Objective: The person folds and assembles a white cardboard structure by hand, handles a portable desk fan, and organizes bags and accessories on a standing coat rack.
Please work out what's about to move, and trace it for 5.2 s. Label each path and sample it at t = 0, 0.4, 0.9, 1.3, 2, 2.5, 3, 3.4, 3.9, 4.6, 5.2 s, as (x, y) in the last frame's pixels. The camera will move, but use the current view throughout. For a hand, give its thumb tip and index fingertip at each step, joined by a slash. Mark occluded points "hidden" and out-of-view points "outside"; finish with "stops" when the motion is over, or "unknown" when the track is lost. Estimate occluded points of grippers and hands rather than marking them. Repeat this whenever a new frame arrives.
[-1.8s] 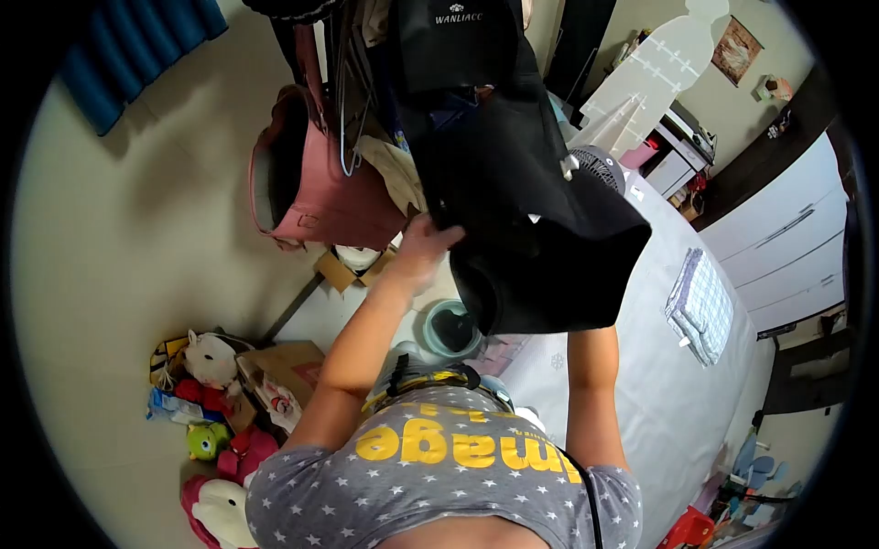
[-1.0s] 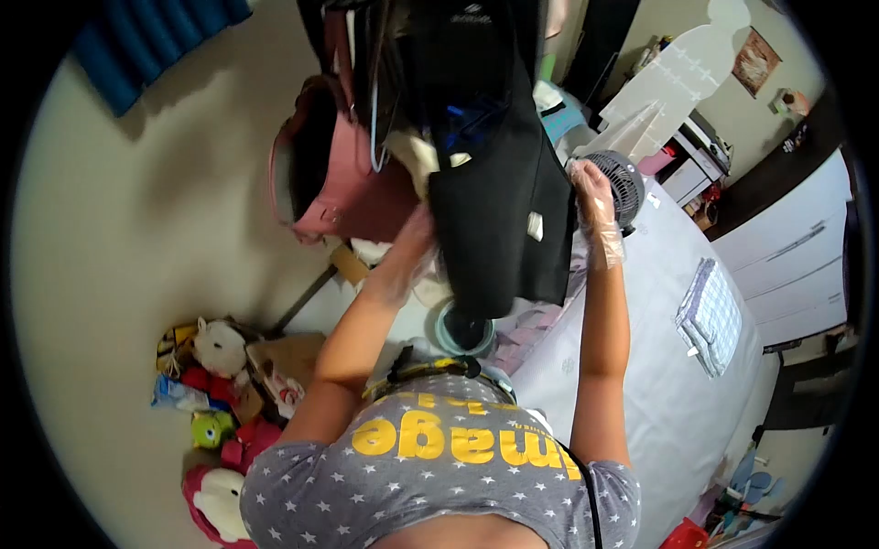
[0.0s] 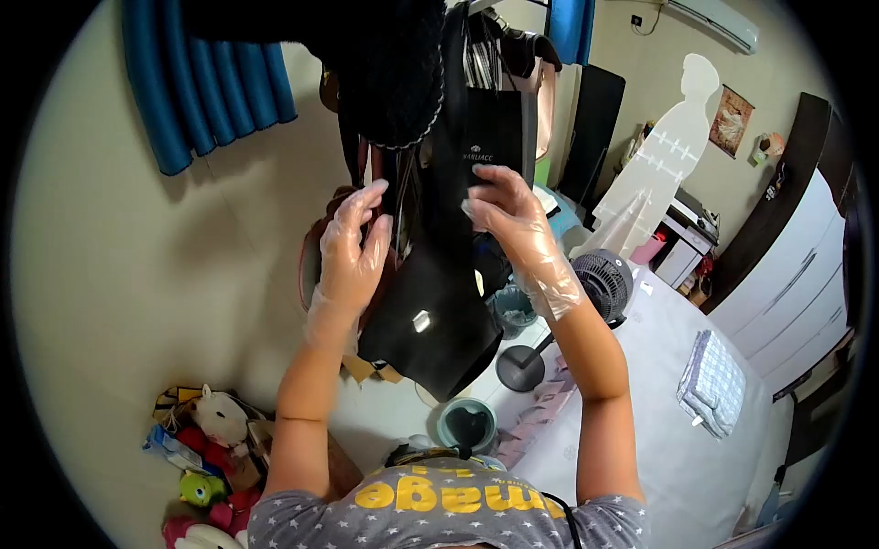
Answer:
black fabric tote bag: (433, 323) (467, 298) (552, 249) (565, 219) (461, 319) (442, 302) (446, 305) (458, 288) (453, 282) (473, 286) (473, 286)
small black paper gift bag: (488, 144) (488, 144) (488, 144) (488, 144) (488, 144) (487, 152) (571, 64) (635, 17) (715, 14) (549, 343) (523, 400)
left hand: (386, 219)/(383, 186) (475, 238)/(454, 188) (439, 188)/(455, 179) (438, 190)/(437, 175) (437, 199)/(440, 182) (438, 215)/(432, 189) (428, 172)/(420, 164) (425, 157)/(423, 155) (420, 161)/(414, 153) (534, 344)/(514, 314) (523, 374)/(527, 369)
right hand: (468, 206)/(475, 175) (466, 126)/(465, 121) outside outside (476, 119)/(486, 103) (482, 160)/(527, 117) (596, 43)/(609, 29) outside outside (543, 365)/(591, 350) (521, 421)/(537, 407)

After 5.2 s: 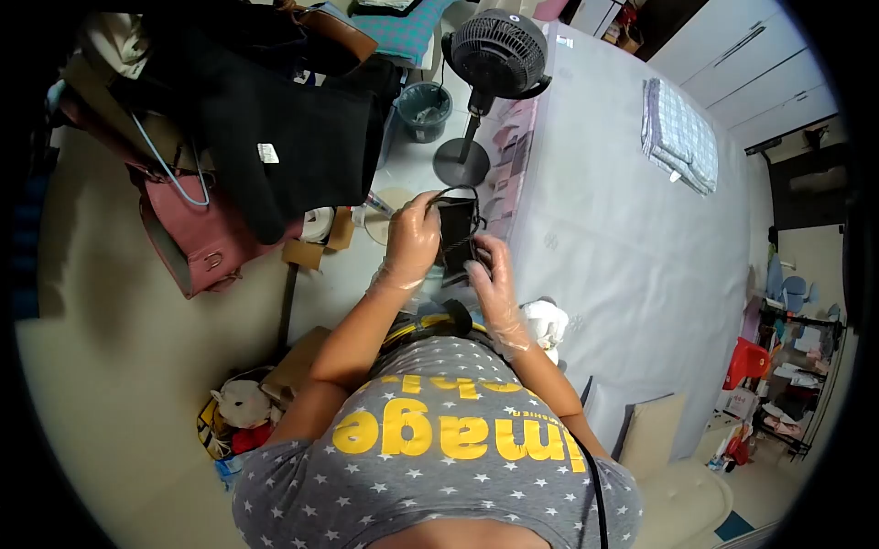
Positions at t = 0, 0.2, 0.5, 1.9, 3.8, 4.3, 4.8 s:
black fabric tote bag: (286, 144) (286, 144) (286, 144) (286, 144) (271, 159) (284, 213) (286, 219)
small black paper gift bag: (456, 233) (460, 240) (462, 238) (449, 236) (417, 217) (387, 134) (364, 123)
left hand: (434, 209)/(438, 197) (428, 215)/(433, 197) (421, 225)/(430, 202) (426, 225)/(416, 232) (286, 216)/(280, 208) (264, 240)/(271, 235) (279, 251)/(275, 246)
right hand: (464, 267)/(476, 239) (483, 254)/(488, 237) (505, 238)/(506, 232) (454, 252)/(457, 238) (412, 205)/(415, 182) (355, 122)/(353, 120) (303, 135)/(302, 127)

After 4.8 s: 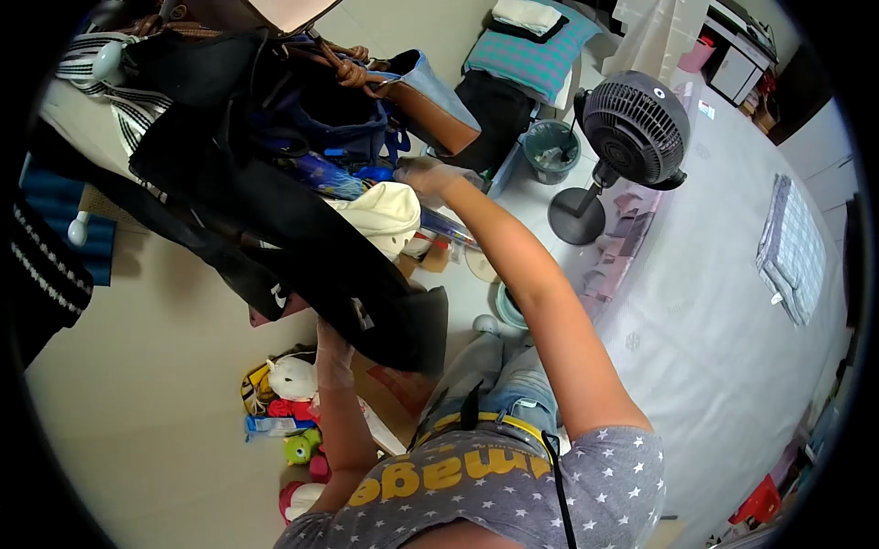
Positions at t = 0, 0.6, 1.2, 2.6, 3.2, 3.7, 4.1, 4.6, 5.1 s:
black fabric tote bag: (357, 291) (367, 264) (325, 249) stops
pink leather handbag: (272, 309) (272, 309) (272, 309) (272, 309) (272, 309) (272, 309) (272, 309) (272, 309) (278, 233)
left hand: (350, 304)/(347, 298) (344, 294)/(347, 283) (316, 352)/(316, 346) (66, 310)/(35, 320) (91, 317)/(48, 342) (212, 257)/(178, 240) (206, 245)/(195, 231) (179, 260)/(173, 238) (238, 267)/(244, 242)
right hand: (399, 187)/(400, 174) (443, 212)/(437, 192) (469, 231)/(466, 215) unknown

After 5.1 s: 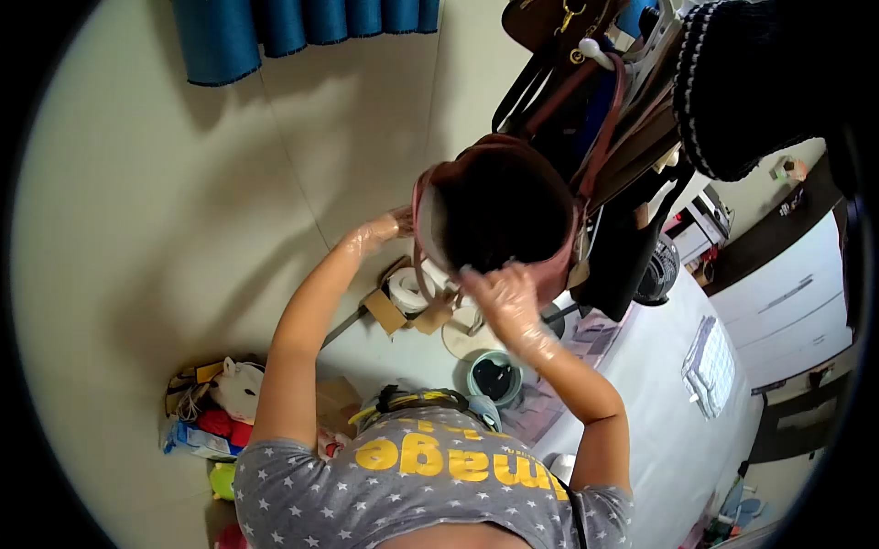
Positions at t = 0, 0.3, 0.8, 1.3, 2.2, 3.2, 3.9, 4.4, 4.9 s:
pink leather handbag: (497, 226) (527, 208) (542, 206) (530, 201) (505, 212) (541, 179) (541, 182) (522, 197) (520, 209)
left hand: (422, 230)/(432, 210) (416, 237)/(421, 243) (424, 217)/(438, 217) (501, 130)/(483, 131) (604, 37)/(585, 28) (625, 39)/(640, 37) (594, 72)/(603, 42) (566, 169)/(569, 109) (557, 178)/(562, 127)
right hand: (483, 294)/(469, 269) (517, 263)/(524, 249) (530, 266)/(525, 252) (525, 262)/(524, 239) (617, 77)/(623, 83) (643, 57)/(650, 52) (620, 94)/(650, 77) (619, 193)/(658, 188) (617, 199)/(620, 193)

